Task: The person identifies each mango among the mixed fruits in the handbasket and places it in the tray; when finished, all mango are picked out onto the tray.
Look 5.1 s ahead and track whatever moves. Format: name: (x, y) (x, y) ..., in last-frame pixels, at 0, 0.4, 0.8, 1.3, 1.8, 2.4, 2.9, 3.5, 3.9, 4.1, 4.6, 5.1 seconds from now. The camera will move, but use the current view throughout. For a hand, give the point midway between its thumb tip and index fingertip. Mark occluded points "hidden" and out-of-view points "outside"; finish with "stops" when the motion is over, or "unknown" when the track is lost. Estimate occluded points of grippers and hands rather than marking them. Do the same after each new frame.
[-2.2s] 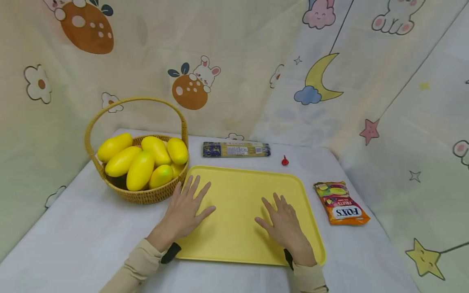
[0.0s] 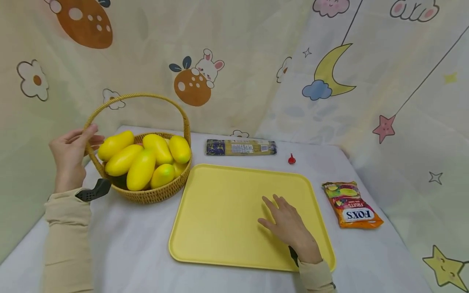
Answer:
yellow mango: (163, 177) (163, 177) (163, 177) (163, 177) (161, 177) (160, 177) (160, 174) (179, 154) (202, 159) (203, 173) (200, 181) (192, 181)

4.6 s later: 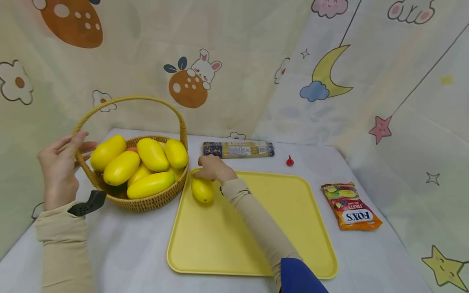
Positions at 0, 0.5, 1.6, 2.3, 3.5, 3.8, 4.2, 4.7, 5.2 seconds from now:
yellow mango: (176, 154) (176, 154) (171, 151) (171, 150) (221, 165) (220, 177) (217, 180) (216, 184) (216, 184)
right hand: (196, 171) (196, 167) (170, 155) (174, 151) (224, 166) (222, 178) (215, 185) (198, 173) (163, 175)

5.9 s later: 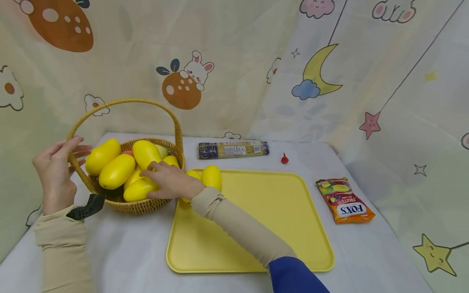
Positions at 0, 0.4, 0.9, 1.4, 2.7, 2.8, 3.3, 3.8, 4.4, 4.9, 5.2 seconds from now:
yellow mango: (144, 188) (143, 189) (143, 189) (142, 189) (163, 178) (168, 175) (187, 169) (205, 167) (221, 165) (232, 169) (233, 171)
right hand: (143, 187) (139, 190) (138, 190) (137, 189) (160, 178) (165, 176) (186, 169) (204, 167) (221, 165) (232, 168) (233, 170)

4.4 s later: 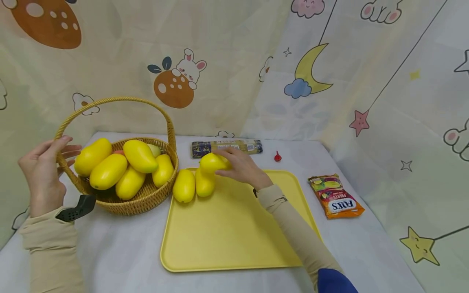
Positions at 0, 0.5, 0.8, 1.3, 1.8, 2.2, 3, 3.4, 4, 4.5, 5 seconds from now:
yellow mango: (215, 163) (226, 167) (227, 169) (229, 174) (228, 174) (234, 177) stops
right hand: (215, 163) (226, 167) (227, 169) (229, 174) (226, 172) (213, 166) (169, 157) (153, 153) (139, 150) (129, 149) (127, 153)

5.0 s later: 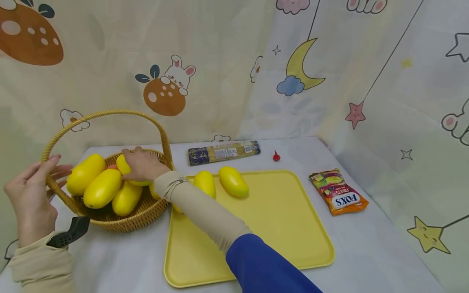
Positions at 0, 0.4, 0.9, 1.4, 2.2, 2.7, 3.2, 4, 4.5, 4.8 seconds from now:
yellow mango: (130, 168) (129, 168) (139, 158) (163, 157) (208, 162) (232, 165) (247, 168) (253, 181) stops
right hand: (119, 166) (120, 167) (135, 158) (161, 157) (206, 162) (231, 163) (246, 166) (250, 176) stops

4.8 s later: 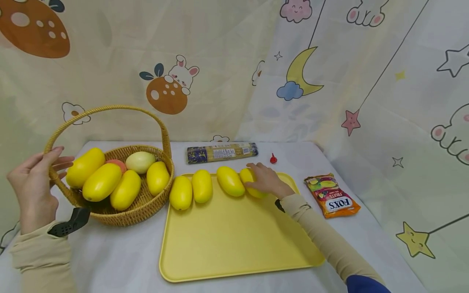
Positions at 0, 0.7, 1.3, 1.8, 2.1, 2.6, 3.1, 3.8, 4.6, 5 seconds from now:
yellow mango: (158, 178) (158, 178) (158, 178) (158, 178) (158, 178) (158, 178) (154, 184) (152, 184) (148, 183) (146, 182)
right hand: (247, 175) (225, 164) (191, 161) (162, 163) (153, 165) (147, 166) (143, 175) (147, 185) (139, 189) (137, 188)

